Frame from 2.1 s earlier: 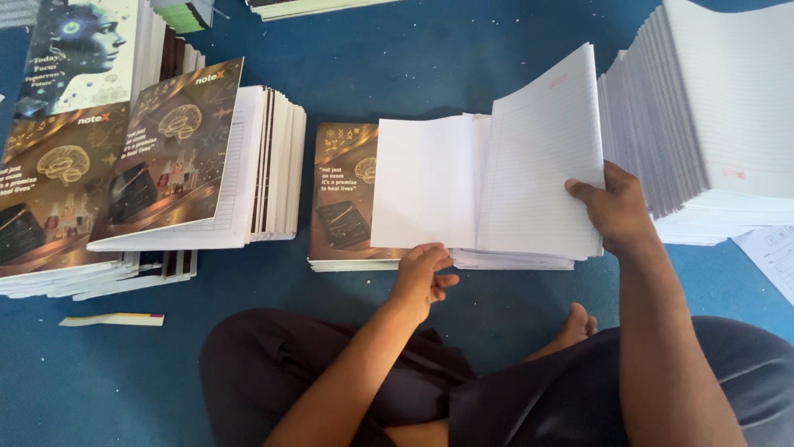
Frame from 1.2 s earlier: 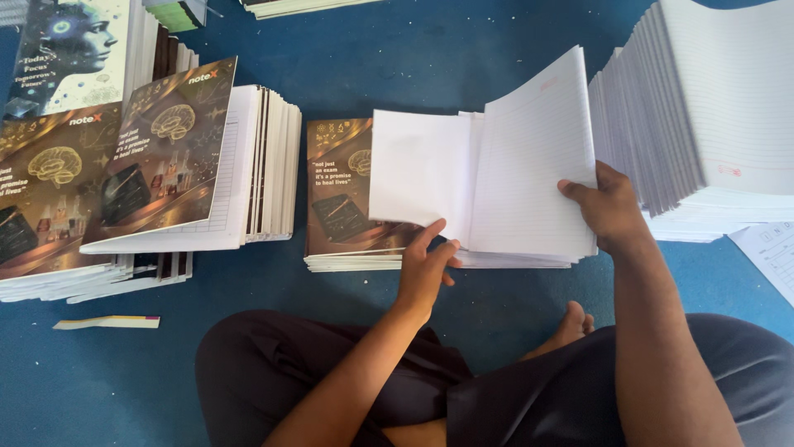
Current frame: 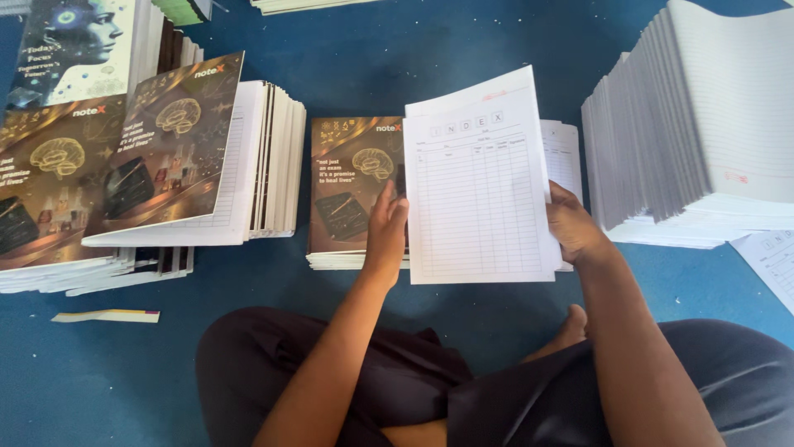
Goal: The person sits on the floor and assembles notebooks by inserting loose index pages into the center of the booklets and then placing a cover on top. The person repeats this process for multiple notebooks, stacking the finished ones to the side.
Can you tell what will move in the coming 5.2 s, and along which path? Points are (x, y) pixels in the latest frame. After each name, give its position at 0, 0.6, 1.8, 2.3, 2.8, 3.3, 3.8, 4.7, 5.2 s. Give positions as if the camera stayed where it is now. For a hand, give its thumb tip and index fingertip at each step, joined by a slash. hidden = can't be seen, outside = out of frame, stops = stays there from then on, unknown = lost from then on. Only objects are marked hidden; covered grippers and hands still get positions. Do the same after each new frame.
white ruled booklet with index page: (478, 186) (461, 186) (456, 190) (456, 191) (454, 191) (448, 191) (453, 196) (492, 184) (514, 182)
left hand: (406, 202)/(395, 182) (404, 200)/(402, 175) (398, 199)/(397, 175) (391, 196)/(397, 180) (405, 199)/(413, 196) (407, 196)/(415, 189) (407, 199)/(420, 189) (409, 204)/(410, 199) (389, 255)/(395, 238)
right hand: (521, 200)/(518, 182) (499, 204)/(493, 189) (497, 209)/(489, 195) (495, 210)/(490, 195) (493, 209)/(486, 196) (492, 199)/(489, 194) (519, 173)/(482, 182) (515, 203)/(523, 182) (536, 198)/(545, 185)

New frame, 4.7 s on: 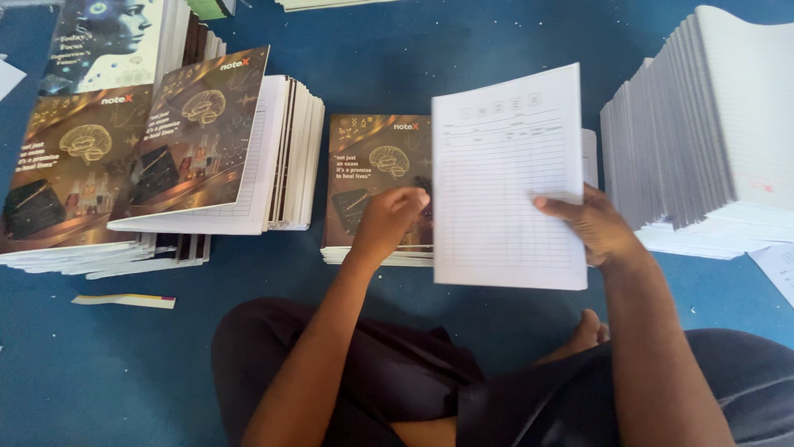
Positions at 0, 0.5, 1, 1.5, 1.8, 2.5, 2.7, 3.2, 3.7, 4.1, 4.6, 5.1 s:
white ruled booklet with index page: (509, 184) (531, 183) (532, 182) (534, 182) (511, 186) (487, 189) (490, 189) (505, 180) (524, 179) hidden hidden hidden
brown noteX notebook cover: (378, 176) (378, 176) (378, 176) (384, 192) (381, 191) (380, 192) (391, 186) (402, 178) (423, 196) (428, 198) (430, 197) (442, 190)
left hand: (426, 201)/(426, 196) (402, 251)/(408, 235) (400, 257)/(403, 240) (403, 245)/(400, 241) (406, 223)/(399, 224) (408, 216)/(393, 203) (383, 210)/(344, 191) (368, 193)/(355, 166) (388, 198)/(378, 164) (391, 199)/(382, 166) (396, 200)/(387, 165) (403, 200)/(392, 165)
right hand: (533, 203)/(540, 183) (553, 200)/(562, 187) (557, 198)/(567, 188) (559, 197)/(568, 187) (532, 201)/(542, 190) (491, 205)/(495, 195) (491, 205)/(497, 194) (498, 203)/(495, 188) (491, 212)/(488, 193) (491, 217)/(488, 195) (494, 211)/(491, 202) (509, 214)/(515, 201)

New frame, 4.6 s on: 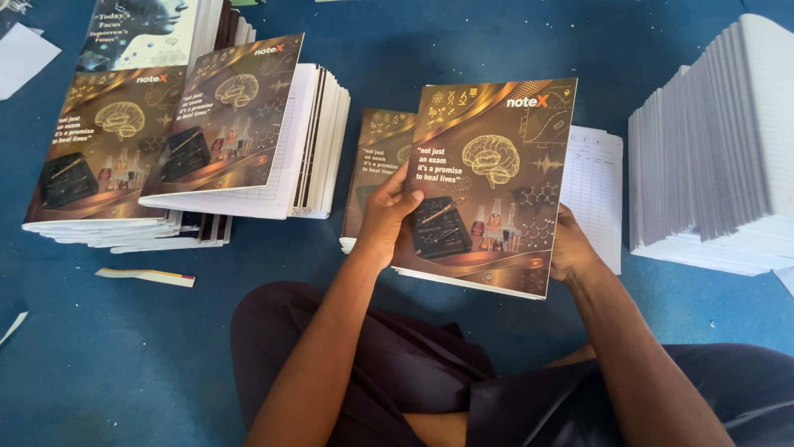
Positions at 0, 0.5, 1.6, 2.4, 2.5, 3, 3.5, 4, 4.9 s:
brown noteX notebook cover: (484, 186) (488, 182) (466, 179) (411, 99) (367, 79) (205, 86) (238, 125) stops
left hand: (424, 194)/(416, 158) (431, 194)/(421, 159) (412, 190)/(401, 154) (366, 173)/(378, 174) (363, 176)/(381, 180) (369, 174)/(380, 171) (391, 187)/(405, 188) (396, 193)/(412, 187) (380, 177)/(391, 177)
right hand: (521, 212)/(518, 203) (534, 216)/(540, 204) (529, 195)/(528, 180) (469, 129)/(464, 108) (431, 108)/(427, 88) (265, 98)/(267, 84) (285, 138)/(289, 129) (281, 136)/(304, 133) (290, 125)/(319, 151)

